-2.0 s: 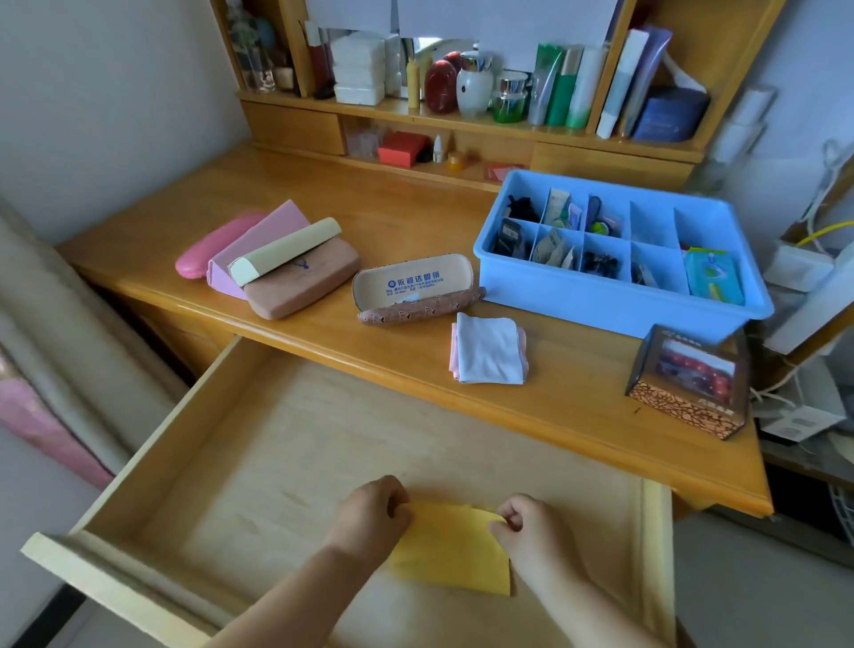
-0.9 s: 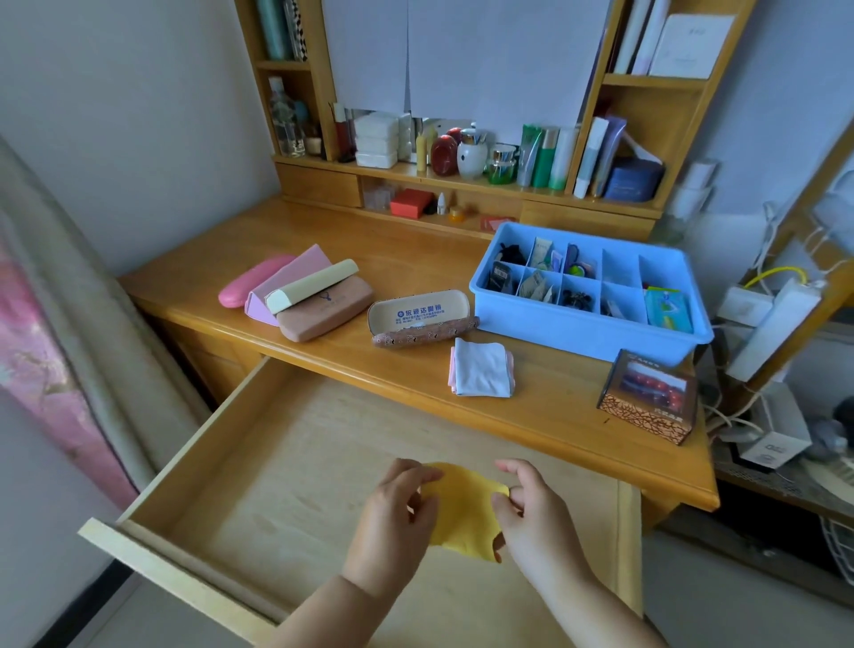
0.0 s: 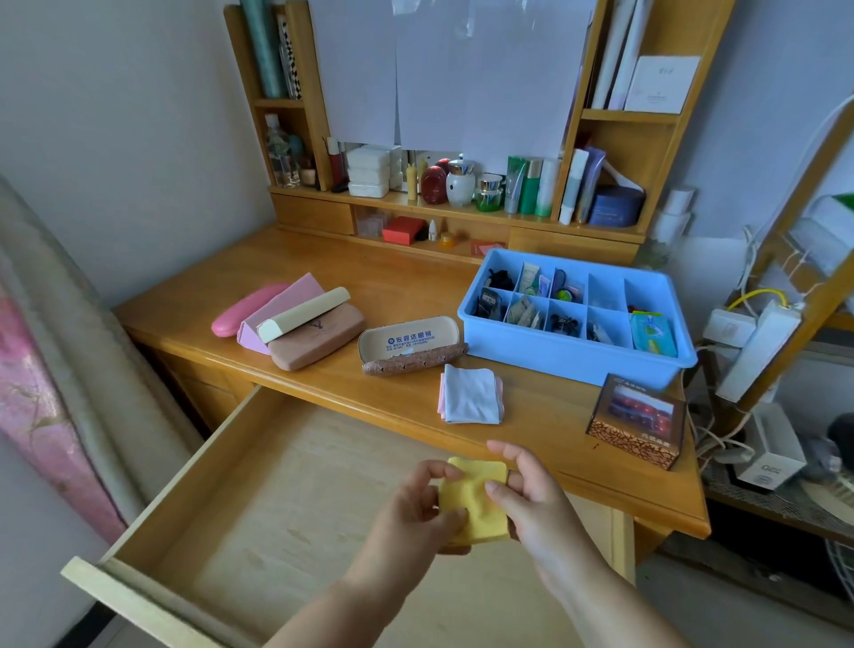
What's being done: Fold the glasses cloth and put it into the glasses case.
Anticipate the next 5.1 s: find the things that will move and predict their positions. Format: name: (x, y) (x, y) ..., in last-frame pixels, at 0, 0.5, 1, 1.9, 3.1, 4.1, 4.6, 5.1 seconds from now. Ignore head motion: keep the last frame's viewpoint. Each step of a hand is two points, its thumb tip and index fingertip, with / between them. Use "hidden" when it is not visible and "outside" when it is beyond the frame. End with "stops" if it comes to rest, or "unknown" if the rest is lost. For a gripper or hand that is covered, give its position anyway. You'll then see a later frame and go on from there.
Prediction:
yellow glasses cloth: (475, 501) (474, 392) (478, 400) (476, 399) (419, 370) hidden hidden hidden
stack of white and pink cloths: (471, 395) (471, 395) (463, 377) (472, 376) (417, 361) hidden hidden hidden
brown patterned glasses case: (412, 346) (412, 346) (412, 346) (412, 346) (430, 368) (484, 363) (512, 388) (470, 402)
left hand: (460, 512)/(465, 479) (461, 399)/(462, 381) (461, 396)/(454, 393) (482, 426)/(472, 383) (400, 376)/(405, 370) (470, 414)/(466, 390) (505, 452)/(513, 418) (456, 441)/(453, 402)
right hand: (484, 483)/(481, 446) (487, 396)/(502, 356) (490, 405)/(490, 397) (470, 402)/(452, 400) (454, 392)/(452, 394) (477, 371)/(451, 363) (517, 380)/(474, 392) (473, 377)/(439, 396)

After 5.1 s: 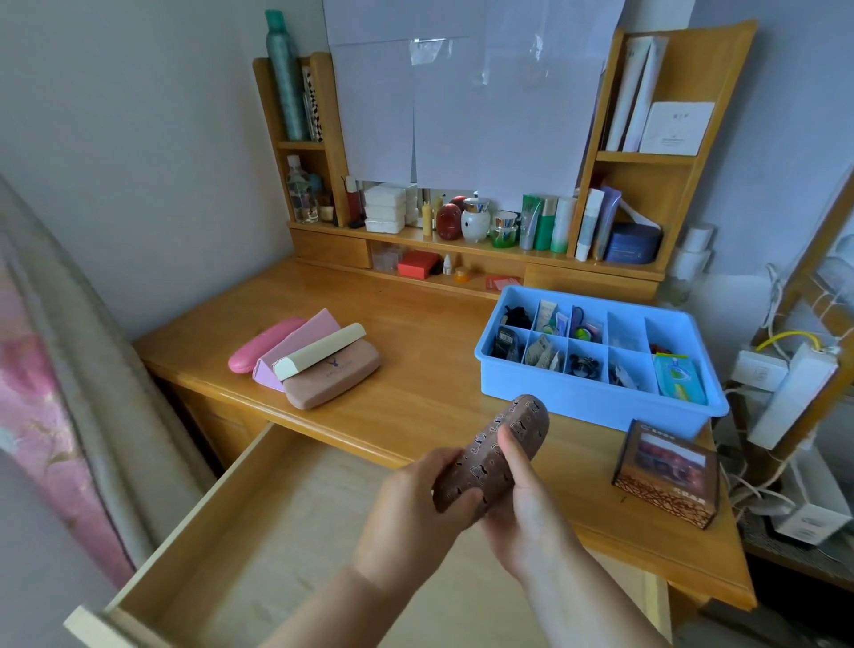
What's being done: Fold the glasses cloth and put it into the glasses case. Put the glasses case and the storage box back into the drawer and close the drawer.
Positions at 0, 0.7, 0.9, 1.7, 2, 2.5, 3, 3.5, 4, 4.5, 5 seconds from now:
brown patterned glasses case: (492, 456) (259, 542) (224, 542) (217, 523) (217, 523) (217, 523) (217, 523) (217, 523) (217, 523) hidden hidden
cream glasses case: (319, 350) (319, 350) (319, 350) (316, 346) (320, 334) (324, 462) (275, 564) (247, 557) stops
tan glasses case with deer logo: (334, 374) (334, 374) (334, 374) (334, 374) (334, 374) (334, 374) (334, 374) (334, 374) (323, 379) (205, 533) (187, 508)
left hand: (476, 495)/(473, 452) (265, 576)/(261, 516) (228, 574)/(223, 524) (308, 377)/(299, 340) (299, 357)/(296, 335) (334, 503)/(330, 439) (266, 600)/(270, 534) (305, 408)/(300, 385) (320, 406)/(322, 366) (215, 583)/(220, 526) (252, 440)/(232, 405)
right hand: (494, 428)/(457, 443) (416, 483)/(409, 461) (412, 459)/(407, 433) (366, 453)/(362, 413) (366, 437)/(370, 407) (333, 441)/(335, 411) (409, 451)/(416, 426) (405, 448)/(412, 426) (401, 443)/(409, 420) (405, 445)/(412, 425) (383, 462)/(384, 419)

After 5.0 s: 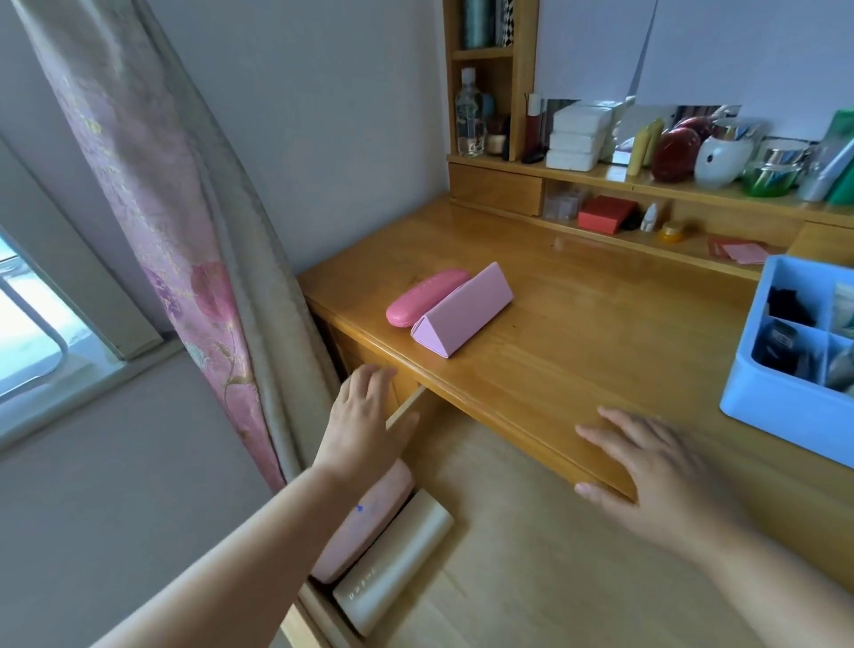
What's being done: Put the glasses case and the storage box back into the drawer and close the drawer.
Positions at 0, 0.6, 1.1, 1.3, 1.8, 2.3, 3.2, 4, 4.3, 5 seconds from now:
bright pink oval glasses case: (427, 297) (429, 292) (428, 475) (408, 529) (411, 542) (428, 516) (383, 542) stops
light pink triangular glasses case: (463, 309) (463, 309) (463, 309) (463, 309) (463, 309) (463, 309) (471, 326) (497, 456) (493, 456) (452, 466)
left hand: (412, 411)/(393, 366) (424, 303)/(405, 307) (416, 516)/(393, 470) (409, 569)/(396, 507) (401, 587)/(407, 498) (424, 570)/(446, 528) (459, 351)/(443, 326) (507, 476)/(471, 443) (498, 486)/(500, 452) (502, 495)/(464, 459)

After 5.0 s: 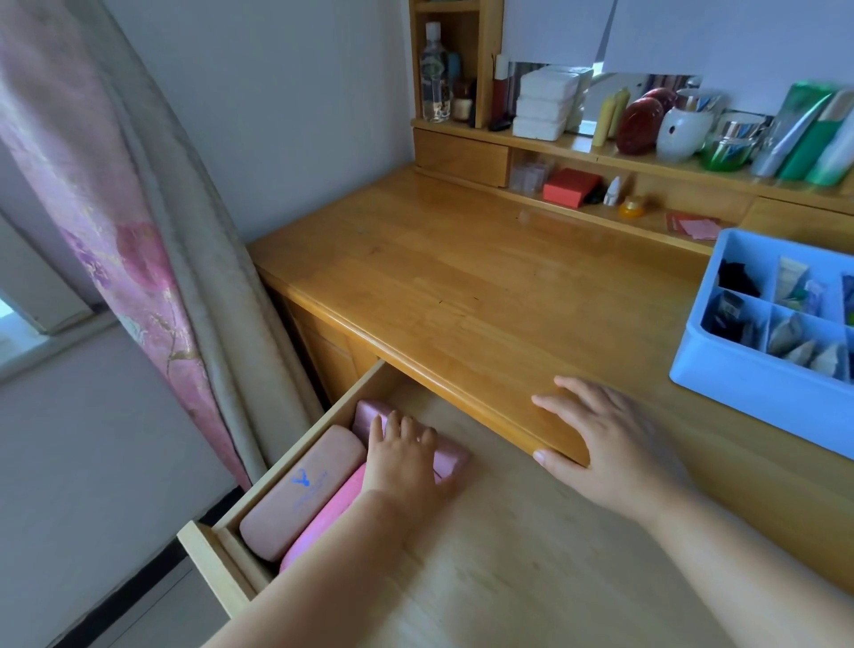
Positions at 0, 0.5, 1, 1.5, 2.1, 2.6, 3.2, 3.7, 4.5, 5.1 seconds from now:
light pink triangular glasses case: (411, 440) (404, 446) (396, 464) stops
blue divided storage box: (786, 331) (786, 331) (786, 331) (786, 331) (786, 331) (786, 331) (786, 331) (805, 372) outside (573, 643)
left hand: (459, 467)/(423, 432) (454, 473)/(442, 447) outside outside outside outside (699, 328)/(687, 316) (689, 312)/(704, 322) (367, 637)/outside (417, 552)/(429, 566)
right hand: (537, 451)/(533, 396) (551, 467)/(545, 397) outside outside outside outside outside outside outside outside

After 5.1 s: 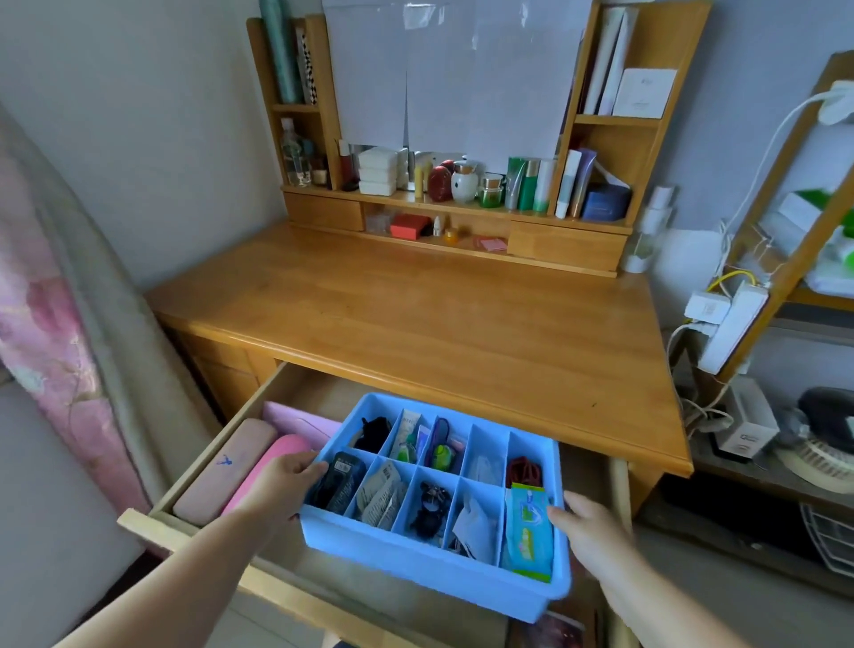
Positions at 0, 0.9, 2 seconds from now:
blue divided storage box: (438, 498) (476, 472) (499, 499)
left hand: (323, 462)/(333, 469) (373, 456)/(384, 433) (341, 595)/(342, 576)
right hand: (546, 505)/(536, 500) (584, 546)/(585, 499) outside

